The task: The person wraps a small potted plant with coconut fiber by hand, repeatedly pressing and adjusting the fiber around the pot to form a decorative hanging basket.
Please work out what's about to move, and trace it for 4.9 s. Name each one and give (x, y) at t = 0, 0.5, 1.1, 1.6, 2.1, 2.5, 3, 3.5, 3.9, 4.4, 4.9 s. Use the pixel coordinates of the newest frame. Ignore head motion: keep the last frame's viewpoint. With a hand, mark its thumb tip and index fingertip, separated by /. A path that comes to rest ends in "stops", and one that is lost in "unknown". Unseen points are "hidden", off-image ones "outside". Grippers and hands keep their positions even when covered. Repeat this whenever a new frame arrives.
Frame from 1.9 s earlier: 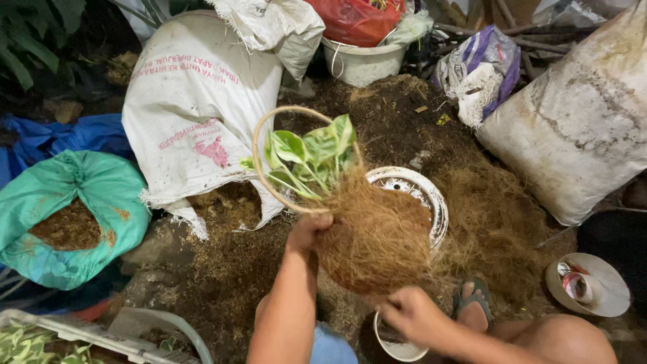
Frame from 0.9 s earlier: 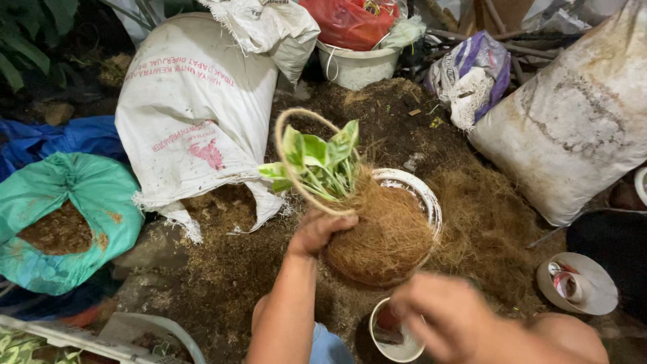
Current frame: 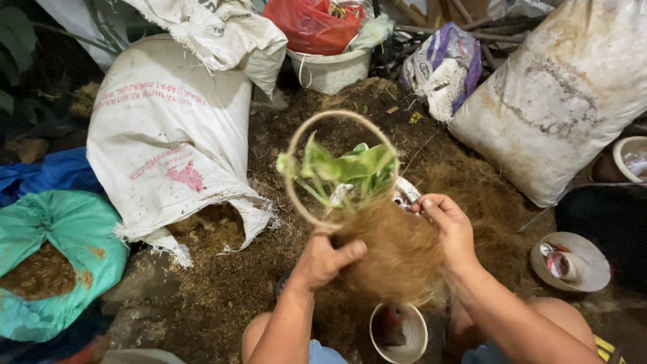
variegated plant in coconut fiber ball with rope loop: (379, 227) (371, 241) (347, 218) (367, 236) (339, 211) (360, 228) (345, 221) (367, 241) (366, 236) (390, 234) (389, 209)
left hand: (362, 245)/(362, 206) (354, 250)/(363, 215) (335, 216)/(333, 194) (350, 233)/(362, 209) (309, 203)/(327, 190) (343, 215)/(352, 204) (329, 211)/(339, 194) (344, 234)/(360, 209) (344, 230)/(350, 194) (395, 252)/(375, 209) (332, 221)/(353, 208)
right hand: (426, 200)/(418, 203) (412, 191)/(407, 187) (376, 318)/(372, 312) (392, 198)/(387, 199) (382, 315)/(377, 308) (399, 205)/(395, 203) (393, 327)/(389, 318) (413, 240)/(409, 235) (440, 240)/(403, 222) (417, 220)/(385, 228) (439, 194)/(396, 194)

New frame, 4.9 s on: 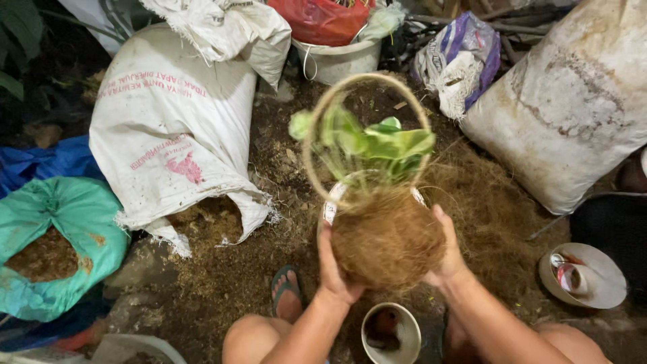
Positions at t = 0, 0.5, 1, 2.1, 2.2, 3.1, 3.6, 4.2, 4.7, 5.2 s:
variegated plant in coconut fiber ball with rope loop: (384, 214) (405, 213) (415, 214) (400, 237) (404, 233) (401, 225) (408, 236) (409, 228) (417, 231) (403, 223)
left hand: (322, 225)/(347, 210) (352, 250)/(335, 199) (344, 241)/(333, 197) (319, 209)/(350, 205) (331, 210)/(367, 205) (339, 233)/(333, 202) (368, 238)/(357, 204) (321, 239)/(331, 222) (332, 218)/(346, 204) (349, 227)/(342, 202)
right hand: (438, 201)/(393, 197) (410, 242)/(418, 221) (441, 241)/(433, 200) (415, 230)/(410, 209) (407, 232)/(407, 213) (413, 234)/(414, 209) (412, 241)/(418, 209) (418, 218)/(417, 200) (473, 215)/(452, 207) (410, 229)/(408, 213)

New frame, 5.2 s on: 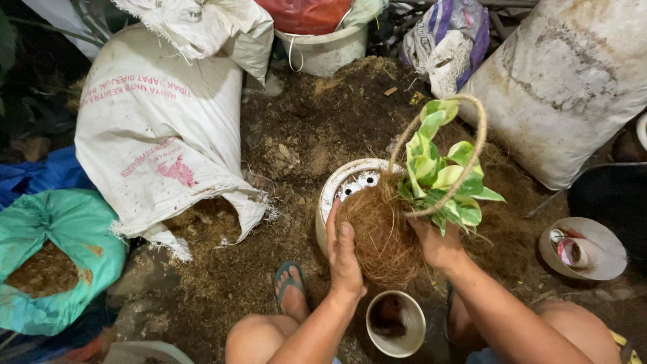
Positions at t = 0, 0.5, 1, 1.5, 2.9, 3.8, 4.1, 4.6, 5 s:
variegated plant in coconut fiber ball with rope loop: (399, 217) (393, 215) (389, 212) (379, 211) (383, 228) (374, 234) (350, 213) (369, 178) (374, 177)
loose clump of brown coconut fiber: hidden hidden hidden hidden hidden hidden hidden (472, 189) (456, 197)
left hand: (343, 226)/(336, 200) (334, 226)/(340, 204) (355, 224)/(343, 198) (357, 214)/(347, 206) (362, 220)/(361, 211) (355, 235)/(357, 216) (321, 221)/(323, 204) (356, 202)/(332, 188) (367, 212)/(340, 190)
right hand: (408, 222)/(405, 206) (452, 212)/(430, 192) (429, 197)/(423, 189) (397, 221)/(403, 189) (430, 206)/(405, 203) (423, 193)/(391, 205) (491, 162)/(469, 166) (438, 197)/(449, 193) (437, 205)/(442, 204)

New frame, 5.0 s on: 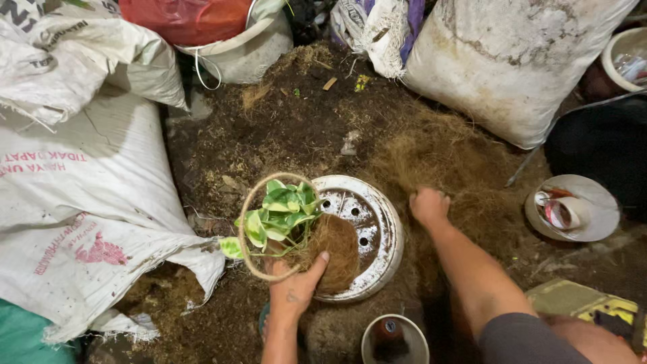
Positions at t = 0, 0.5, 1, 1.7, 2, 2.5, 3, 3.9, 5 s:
variegated plant in coconut fiber ball with rope loop: (311, 241) (307, 267) (307, 267) (307, 267) (307, 267) (307, 267) (307, 267) (307, 267) (308, 260)
loose clump of brown coconut fiber: (430, 182) (465, 139) (465, 176) (423, 153) (397, 164) (378, 136) (379, 139) (451, 196) (419, 217)
left hand: (325, 255)/(289, 229) (329, 267)/(281, 261) (473, 195)/(431, 170) (430, 158)/(424, 137) (377, 139)/(361, 149) (323, 130)/(316, 136) (380, 137)/(366, 147) (448, 238)/(420, 222) (325, 266)/(279, 231)
right hand: (411, 196)/(417, 192) (483, 133)/(481, 107) (468, 215)/(462, 177) (464, 197)/(449, 174) (467, 169)/(454, 158) (535, 135)/(534, 119) (434, 202)/(418, 178) (460, 201)/(444, 192) (426, 208)/(427, 220)

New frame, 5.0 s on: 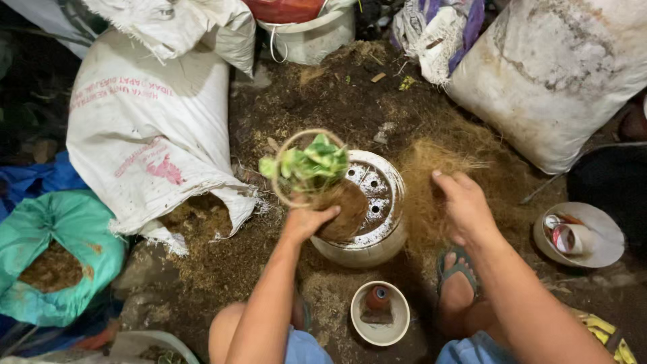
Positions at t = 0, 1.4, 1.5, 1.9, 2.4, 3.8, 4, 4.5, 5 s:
variegated plant in coconut fiber ball with rope loop: (329, 195) (335, 203) (332, 205) (334, 217) (347, 225) (331, 221) (341, 238) (344, 238) (339, 246)
loose clump of brown coconut fiber: (430, 182) (360, 223) (358, 230) (361, 252) (371, 267) (358, 244) (365, 263) (372, 266) (371, 272)
left hand: (341, 208)/(308, 179) (330, 228)/(317, 191) (334, 231)/(324, 193) (340, 236)/(333, 199) (356, 239)/(353, 205) (312, 232)/(316, 193) (312, 253)/(318, 200) (325, 253)/(340, 210) (328, 265)/(354, 214)
right hand: (437, 173)/(436, 186) (360, 242)/(360, 194) (358, 234)/(362, 186) (369, 235)/(364, 191) (361, 268)/(371, 204) (388, 307)/(377, 197) (422, 219)/(372, 189) (408, 198)/(367, 197) (394, 195)/(361, 205)

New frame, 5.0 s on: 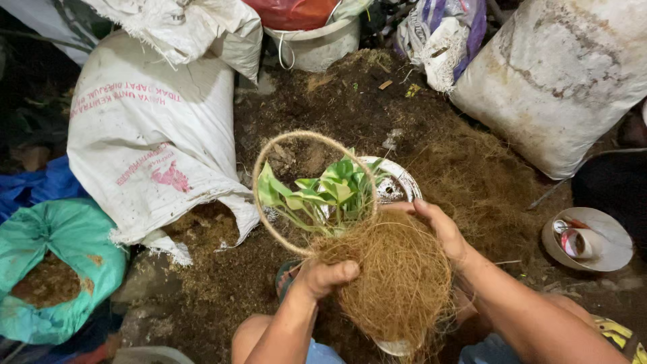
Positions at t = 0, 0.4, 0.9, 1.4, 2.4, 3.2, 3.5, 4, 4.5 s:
variegated plant in coconut fiber ball with rope loop: (376, 251) (366, 235) (272, 197) (258, 195) (250, 186) (300, 241) (320, 254) (250, 221) (253, 222)
loose clump of brown coconut fiber: (394, 278) (381, 258) hidden hidden hidden hidden hidden hidden hidden
left hand: (357, 271)/(376, 220) (329, 245)/(336, 201) (243, 190)/(249, 171) (216, 197)/(240, 173) (212, 197)/(236, 170) (263, 255)/(284, 190) (280, 263)/(305, 198) (234, 237)/(239, 172) (234, 250)/(246, 187)
right hand: (414, 201)/(379, 211) (429, 191)/(394, 198) (384, 250)/(376, 252) (333, 258)/(314, 265) (389, 259)/(369, 244) (577, 53)/(562, 64) outside (624, 81)/(603, 85) (475, 197)/(466, 170)

